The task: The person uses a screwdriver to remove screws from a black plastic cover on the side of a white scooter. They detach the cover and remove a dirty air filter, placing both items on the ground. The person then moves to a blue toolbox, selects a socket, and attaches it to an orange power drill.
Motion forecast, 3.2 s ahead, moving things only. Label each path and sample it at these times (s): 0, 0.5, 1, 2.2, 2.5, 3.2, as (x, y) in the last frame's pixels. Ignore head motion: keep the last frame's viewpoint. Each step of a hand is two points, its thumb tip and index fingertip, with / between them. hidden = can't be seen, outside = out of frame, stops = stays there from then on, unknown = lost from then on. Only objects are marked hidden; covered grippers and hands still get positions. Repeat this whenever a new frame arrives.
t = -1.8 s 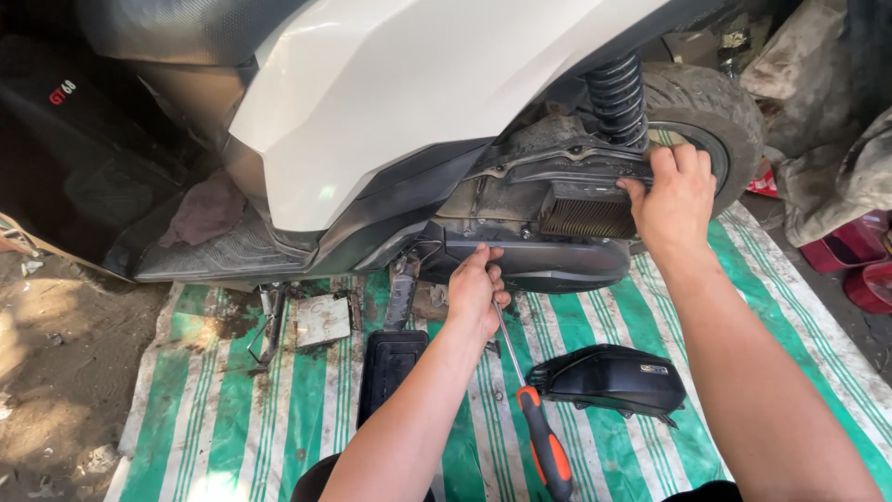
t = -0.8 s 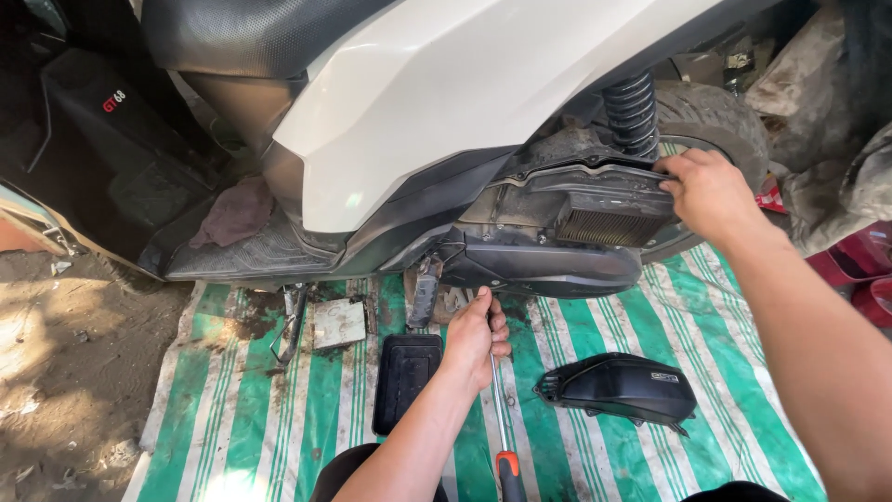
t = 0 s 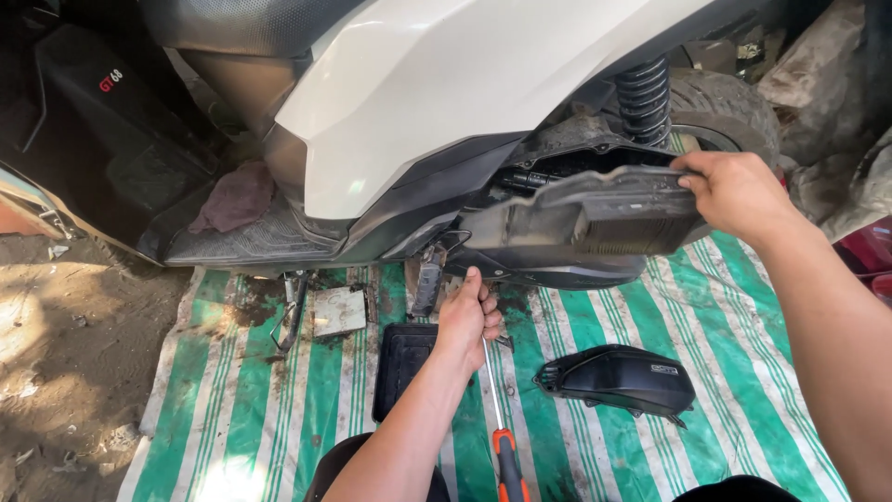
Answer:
orange and black screwdriver: (499, 418) (478, 431) (455, 451) (405, 434) (357, 442) (230, 485)
pleated air filter in plastic frame: (592, 219) (636, 289) (615, 338) (346, 176) (263, 171) outside
left hand: (472, 266)/(479, 297) (469, 292)/(478, 280) (471, 298)/(465, 323) (247, 354)/(278, 388) (190, 358)/(217, 383) outside/(16, 450)
right hand: (690, 176)/(673, 173) (726, 265)/(712, 263) (701, 297)/(686, 290) (631, 318)/(590, 304) (607, 312)/(579, 304) (584, 309)/(566, 308)

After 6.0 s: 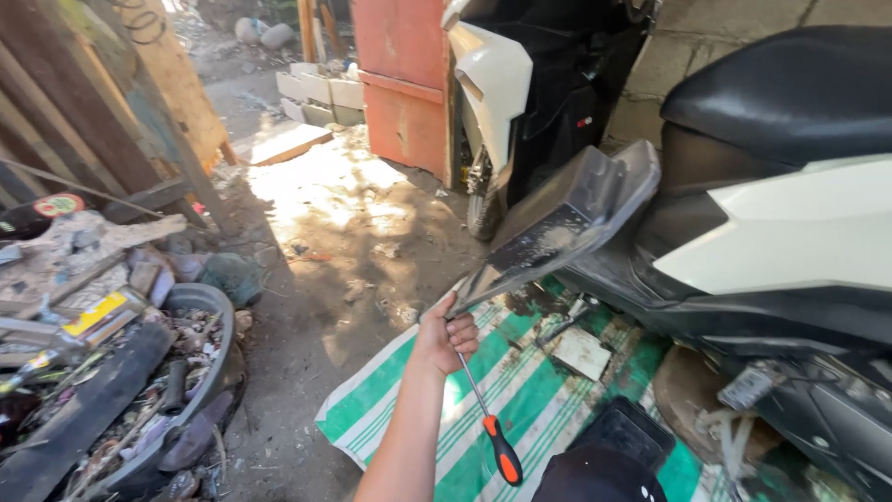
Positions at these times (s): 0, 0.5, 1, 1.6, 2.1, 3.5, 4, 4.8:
orange and black screwdriver: (488, 417) (495, 429) (507, 457) (521, 453) (521, 444) hidden (600, 403) (633, 413)
pleated air filter in plastic frame: (557, 230) (592, 266) (638, 327) (642, 350) (659, 364) (681, 425) (756, 452) (796, 486)
left hand: (454, 292)/(452, 320) (465, 304)/(465, 335) (491, 333)/(487, 370) (491, 344)/(497, 380) (498, 340)/(499, 378) (537, 323)/(552, 311) (595, 312)/(596, 343) (618, 319)/(635, 350)

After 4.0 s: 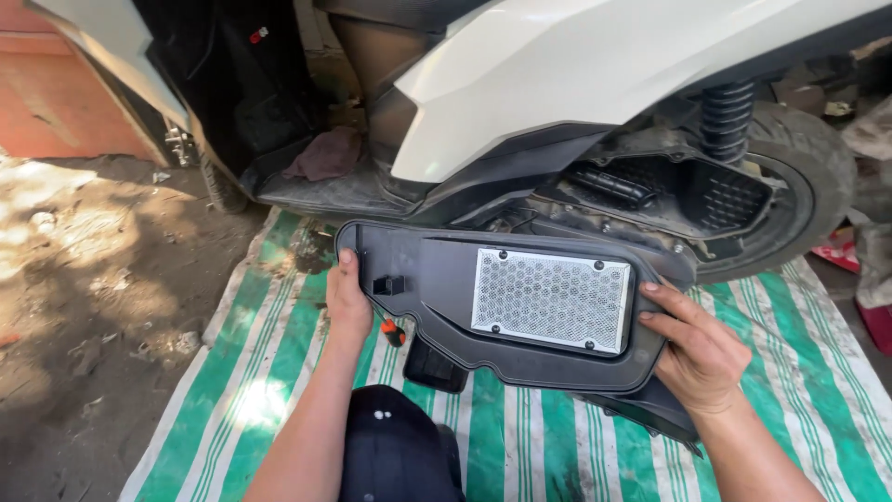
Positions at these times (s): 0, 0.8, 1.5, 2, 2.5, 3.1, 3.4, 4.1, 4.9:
orange and black screwdriver: (392, 330) (427, 323) (416, 323) (416, 327) (418, 327) (393, 358) (393, 355) (401, 355) (524, 363)
pleated air filter in plastic frame: (505, 307) (543, 315) (538, 315) (538, 316) (539, 315) (560, 286) (562, 297) (585, 297) (792, 378)
left hand: (346, 250)/(367, 276) (367, 247)/(402, 264) (369, 250)/(400, 272) (375, 250)/(388, 285) (379, 248)/(377, 285) (418, 246)/(414, 286) (418, 252)/(407, 288) (425, 255)/(414, 284) (506, 282)/(488, 319)
right hand: (643, 318)/(646, 317) (676, 351)/(689, 348) (670, 354)/(683, 345) (677, 339)/(686, 340) (675, 331)/(682, 333) (662, 312)/(656, 316) (680, 300)/(681, 323) (711, 292)/(705, 296) outside

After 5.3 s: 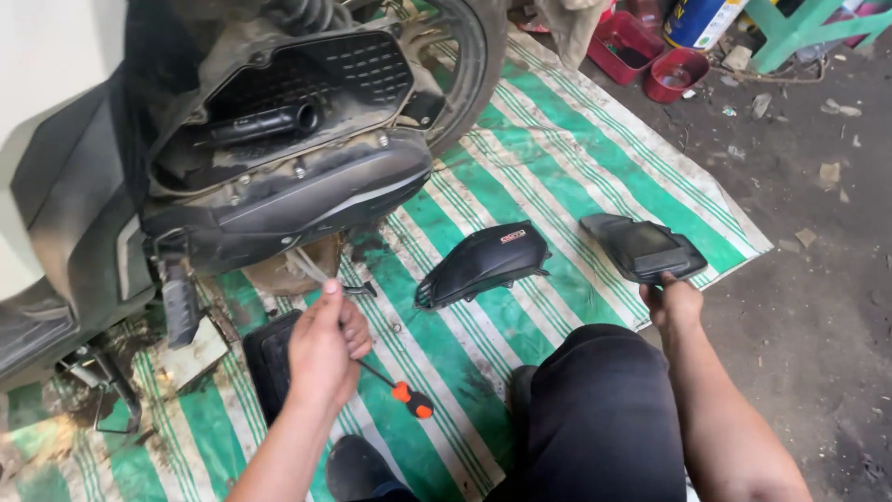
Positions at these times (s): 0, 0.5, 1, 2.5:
orange and black screwdriver: (397, 389) (499, 327) (501, 310) (493, 322)
pleated air filter in plastic frame: (645, 247) (618, 248) (593, 234) (593, 234)
left hand: (329, 281)/(339, 326) (384, 273)/(403, 297) (361, 267)/(384, 291) (366, 306)/(402, 276)
right hand: (664, 270)/(666, 269) (612, 280)/(625, 284) (552, 335)/(527, 305) (529, 256)/(515, 239)

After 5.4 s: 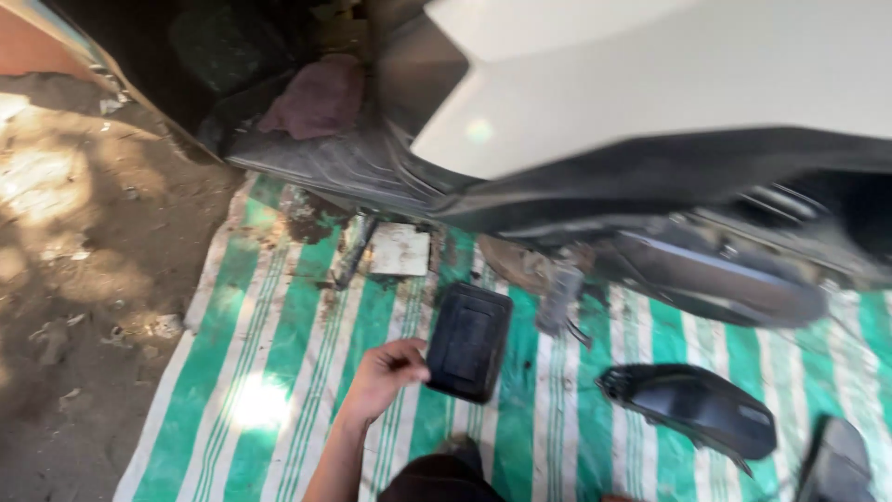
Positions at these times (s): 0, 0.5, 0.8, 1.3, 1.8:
left hand: (429, 373)/(420, 373) outside/(667, 451) outside/(582, 466) (589, 476)/(600, 452) (641, 431)/(604, 437)
right hand: outside outside/(671, 499) outside outside/(697, 499) outside

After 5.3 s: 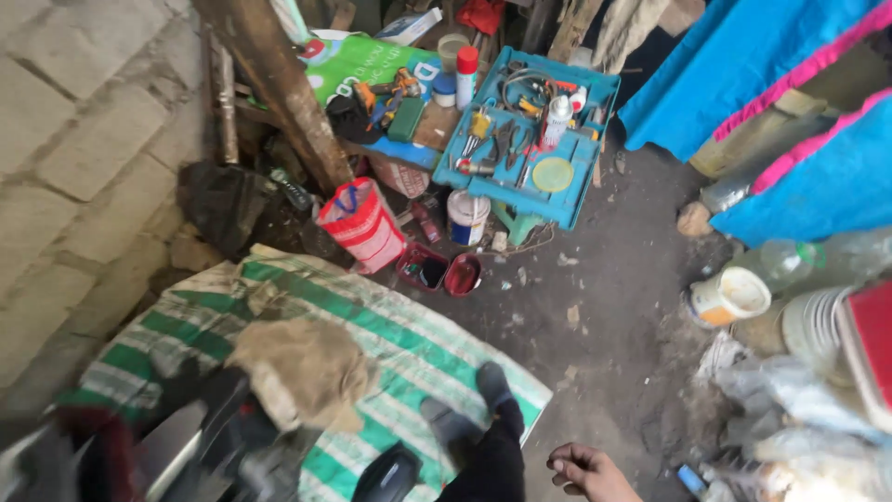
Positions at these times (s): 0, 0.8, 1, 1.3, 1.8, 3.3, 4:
white spray can with silver top: (556, 121) (556, 121) (556, 121) (561, 121) (541, 112) (443, 98) (443, 98)
yellow and black screwdriver: hidden (566, 133) (566, 133) (566, 133) (566, 133) (560, 155) (575, 164)
left hand: (437, 493)/(439, 489) (486, 270)/(487, 274) (489, 247)/(483, 257) (527, 176)/(526, 183) (566, 114)/(526, 105) (531, 141)/(521, 133) (544, 150)/(534, 130)
right hand: (555, 460)/(549, 459) (579, 205)/(573, 207) (579, 161)/(586, 152) (552, 135)/(569, 111) (543, 145)/(538, 119) (570, 151)/(579, 153) (584, 167)/(592, 168)

